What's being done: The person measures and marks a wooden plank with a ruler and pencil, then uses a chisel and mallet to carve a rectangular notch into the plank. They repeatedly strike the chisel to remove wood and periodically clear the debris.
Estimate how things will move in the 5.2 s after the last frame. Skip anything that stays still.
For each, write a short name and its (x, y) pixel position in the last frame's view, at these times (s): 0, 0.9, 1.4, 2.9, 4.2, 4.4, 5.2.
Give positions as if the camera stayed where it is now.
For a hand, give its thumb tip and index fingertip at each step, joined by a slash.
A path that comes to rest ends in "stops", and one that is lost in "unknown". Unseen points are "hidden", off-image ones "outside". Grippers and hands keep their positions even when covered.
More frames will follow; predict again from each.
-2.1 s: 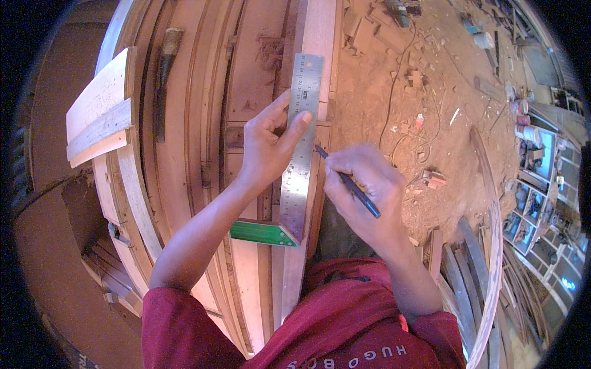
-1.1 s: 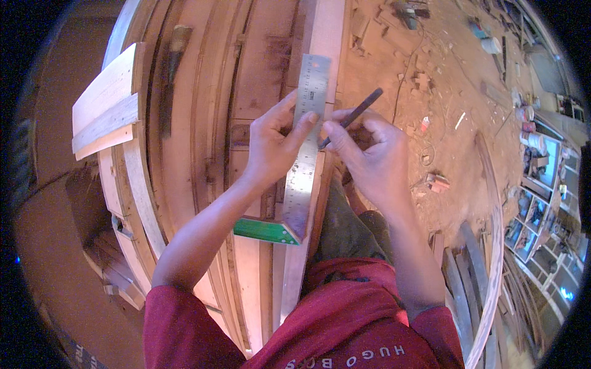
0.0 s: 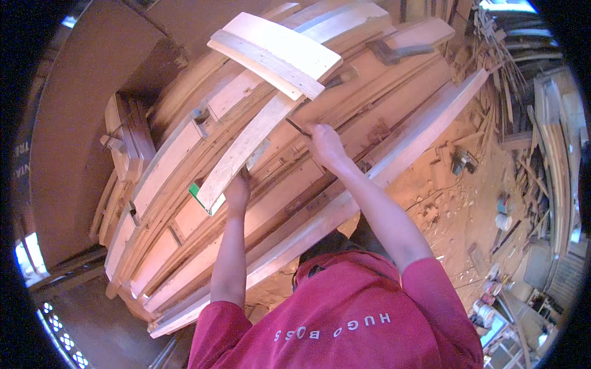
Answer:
steel try square with green handle: (222, 197) (242, 173) stops
wooden-handled chisel: (340, 79) (340, 79) (334, 95) (411, 241) (398, 228) stops
hatchet used as a mallet: (395, 52) (403, 49) (473, 59) (425, 304) (430, 297) (430, 296) (444, 325)
left hand: (245, 166)/(239, 159) (347, 136)/(336, 123) (331, 99)/(332, 87) (425, 258)/(424, 247) (414, 255)/(412, 240) (414, 254)/(411, 238) (414, 247)/(410, 235)
right hand: (307, 138)/(310, 133) (405, 60)/(398, 48) (463, 75)/(464, 66) (418, 304)/(423, 299) (416, 299)/(429, 291) (418, 300)/(428, 290) (440, 320)/(453, 312)

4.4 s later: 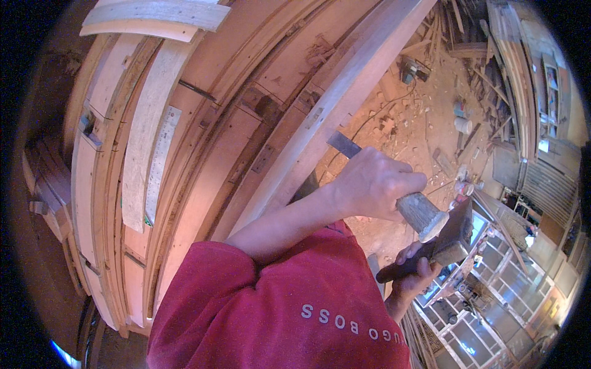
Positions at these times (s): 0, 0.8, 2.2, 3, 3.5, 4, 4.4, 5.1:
wooden-handled chisel: (386, 184) (387, 181) (403, 162) (406, 150) (393, 154) (409, 187) (394, 184) (392, 180)
hatchet used as a mallet: (434, 247) (460, 283) (479, 264) (501, 251) (476, 219) (480, 262) (470, 255) (467, 249)
left hand: (411, 209)/(404, 191) (409, 202)/(402, 188) (426, 186)/(423, 172) (431, 169)/(420, 154) (412, 170)/(406, 155) (424, 212)/(421, 196) (415, 206)/(410, 193) (414, 205)/(408, 190)
right hand: (423, 257)/(429, 238) (460, 288)/(467, 267) (468, 257)/(482, 243) (487, 245)/(482, 246) (451, 228)/(464, 217) (471, 251)/(471, 249) (461, 248)/(462, 247) (454, 246)/(460, 237)

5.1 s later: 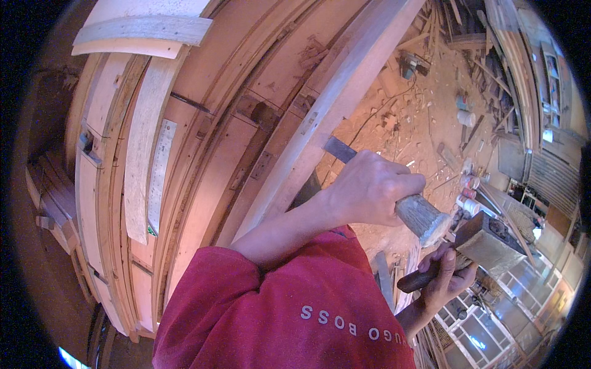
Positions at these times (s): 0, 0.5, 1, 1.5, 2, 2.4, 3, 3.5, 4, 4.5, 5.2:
wooden-handled chisel: (385, 187) (385, 186) (388, 181) (384, 187) (384, 185) (382, 184) (380, 183) (381, 189) (377, 183) (375, 178) (401, 164)
hatchet used as a mallet: (467, 254) (465, 252) (465, 253) (469, 262) (477, 285) (477, 282) (471, 276) (474, 271) (465, 276) (454, 256) (475, 246)
left hand: (411, 210)/(404, 195) (412, 209)/(404, 192) (415, 202)/(408, 187) (411, 207)/(398, 193) (409, 205)/(398, 192) (410, 204)/(398, 194) (407, 201)/(402, 189) (405, 211)/(403, 197) (403, 202)/(393, 189) (401, 198)/(393, 183) (429, 187)/(421, 172)
right hand: (453, 251)/(461, 240) (451, 251)/(459, 239) (450, 253)/(456, 243) (447, 258)/(461, 249) (449, 282)/(475, 263) (445, 278)/(467, 258) (443, 265)/(458, 255) (448, 268)/(467, 252) (426, 269)/(454, 255) (420, 256)/(436, 243) (455, 244)/(472, 230)

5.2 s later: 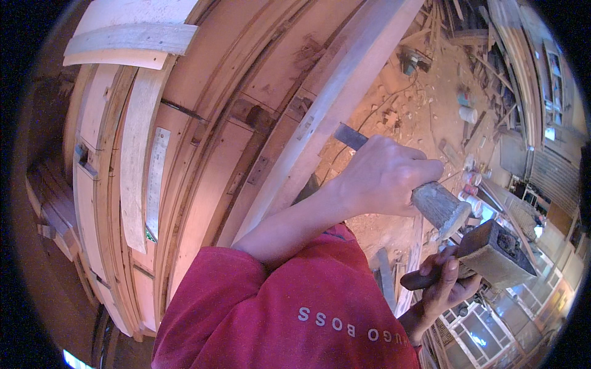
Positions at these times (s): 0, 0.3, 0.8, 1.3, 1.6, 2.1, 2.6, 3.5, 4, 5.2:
wooden-handled chisel: (399, 175) (398, 174) (403, 164) (400, 168) (401, 168) (399, 170) (404, 162) (401, 180) (400, 178) (398, 175)
hatchet used as a mallet: (473, 260) (472, 258) (470, 257) (483, 260) (493, 278) (493, 264) (488, 254) (490, 265) (489, 260) (486, 259)
left hand: (428, 199)/(420, 184) (426, 197)/(417, 180) (433, 188)/(422, 168) (427, 190)/(417, 173) (428, 192)/(419, 175) (427, 194)/(416, 178) (431, 184)/(424, 166) (426, 202)/(422, 189) (426, 196)/(421, 187) (424, 193)/(418, 184)
right hand: (452, 258)/(471, 241) (453, 257)/(471, 238) (448, 258)/(460, 244) (452, 256)/(480, 241) (472, 267)/(487, 246) (469, 259)/(486, 242) (465, 256)/(479, 238) (467, 262)/(487, 244) (468, 258)/(478, 246) (463, 258)/(479, 242)

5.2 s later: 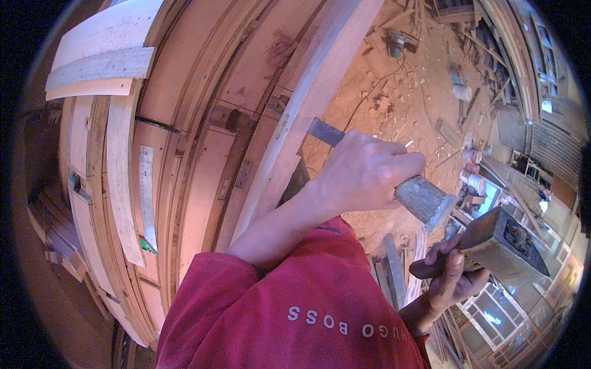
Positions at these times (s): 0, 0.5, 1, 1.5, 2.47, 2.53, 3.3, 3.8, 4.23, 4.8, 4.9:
wooden-handled chisel: (379, 168) (374, 160) (379, 175) (347, 116) hidden hidden (281, 132) (277, 134) (326, 114) (313, 126) (309, 122)
hatchet used as a mallet: (483, 252) (482, 271) (474, 246) (482, 232) (460, 238) (461, 231) (452, 243) (443, 244) (509, 208) (500, 218) (503, 224)
left hand: (410, 184)/(402, 175) (402, 172)/(392, 160) (403, 193)/(398, 180) (376, 113)/(368, 105) (337, 123)/(325, 75) (339, 122)/(327, 75) (333, 131)/(317, 83) (335, 132)/(315, 81) (363, 110)/(358, 79) (352, 116)/(344, 91) (352, 116)/(347, 93)
right hand: (456, 254)/(476, 232) (436, 251)/(455, 239) (440, 244)/(455, 232) (459, 237)/(463, 233) (434, 246)/(449, 228) (431, 243)/(447, 225) (432, 257)/(443, 233) (425, 250)/(438, 230) (475, 238)/(481, 209) (466, 243)/(474, 222) (466, 249)/(475, 226)

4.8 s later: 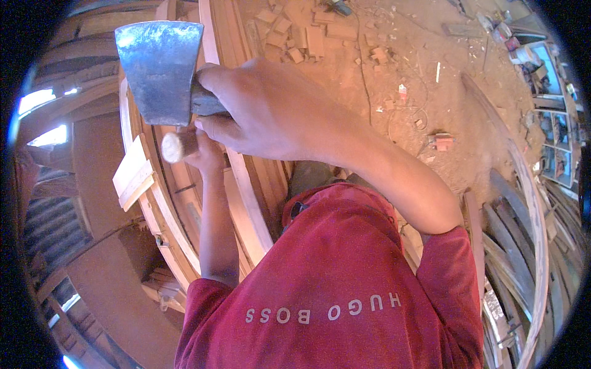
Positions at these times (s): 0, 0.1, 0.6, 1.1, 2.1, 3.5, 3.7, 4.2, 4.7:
wooden-handled chisel: (187, 144) (190, 142) (205, 143) (191, 141) (199, 135) (404, 162) (405, 157) (398, 159) (400, 164)
hatchet used as a mallet: (183, 90) (178, 93) (200, 126) (175, 128) (227, 104) (421, 172) (421, 164) (414, 169) (416, 173)
long notched wooden plank: (237, 164) (237, 164) (237, 164) (237, 164) (237, 164) (238, 148) (239, 145) (233, 144) (234, 141)
left hand: (203, 121)/(190, 118) (212, 118)/(199, 113) (221, 118)/(208, 112) (217, 119)/(204, 112) (216, 119)/(206, 112) (280, 222)/(257, 214) (270, 212)/(254, 201) (272, 218)/(241, 211) (283, 232)/(247, 231)
right hand: (209, 123)/(221, 98) (207, 127)/(218, 101) (227, 131)/(230, 113) (211, 139)/(216, 114) (250, 130)/(252, 102) (414, 167)/(414, 169) (414, 159)/(415, 162) (408, 162)/(407, 164) (408, 169)/(407, 168)

